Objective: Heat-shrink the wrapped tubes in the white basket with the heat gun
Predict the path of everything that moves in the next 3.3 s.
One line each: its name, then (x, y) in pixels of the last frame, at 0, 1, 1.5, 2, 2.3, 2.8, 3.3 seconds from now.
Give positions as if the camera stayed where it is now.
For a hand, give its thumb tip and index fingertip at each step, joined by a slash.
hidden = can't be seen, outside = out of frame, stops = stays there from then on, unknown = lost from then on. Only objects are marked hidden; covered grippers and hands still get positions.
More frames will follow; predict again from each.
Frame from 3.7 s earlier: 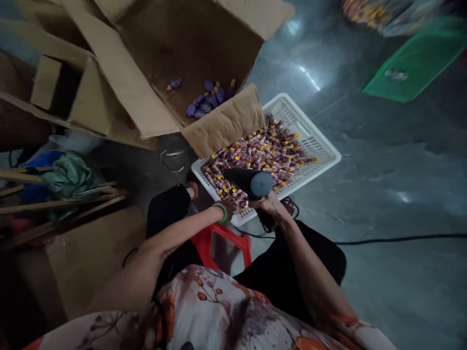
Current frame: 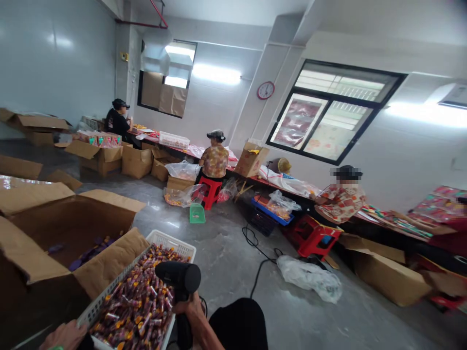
black heat gun: (181, 278) (165, 282) (186, 250) (207, 241) (227, 234) (223, 231) (214, 234)
right hand: (175, 305)/(178, 283) (157, 315)/(161, 295) (176, 268)/(181, 261) (199, 262)/(203, 256) (218, 257)/(220, 251) (216, 258)/(215, 246) (209, 258)/(207, 247)

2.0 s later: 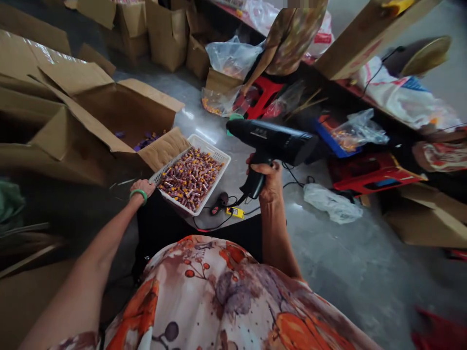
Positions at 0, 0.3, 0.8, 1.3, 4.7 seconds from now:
black heat gun: (271, 144) (316, 136) (309, 132) (288, 135) (209, 157)
left hand: (153, 183)/(149, 185) (155, 182)/(150, 184) (158, 180)/(153, 182) (159, 179)/(154, 181) (125, 195)/(123, 196)
right hand: (256, 163)/(259, 159) (287, 162)/(291, 157) (284, 163)/(284, 150) (271, 162)/(269, 151) (207, 165)/(210, 164)

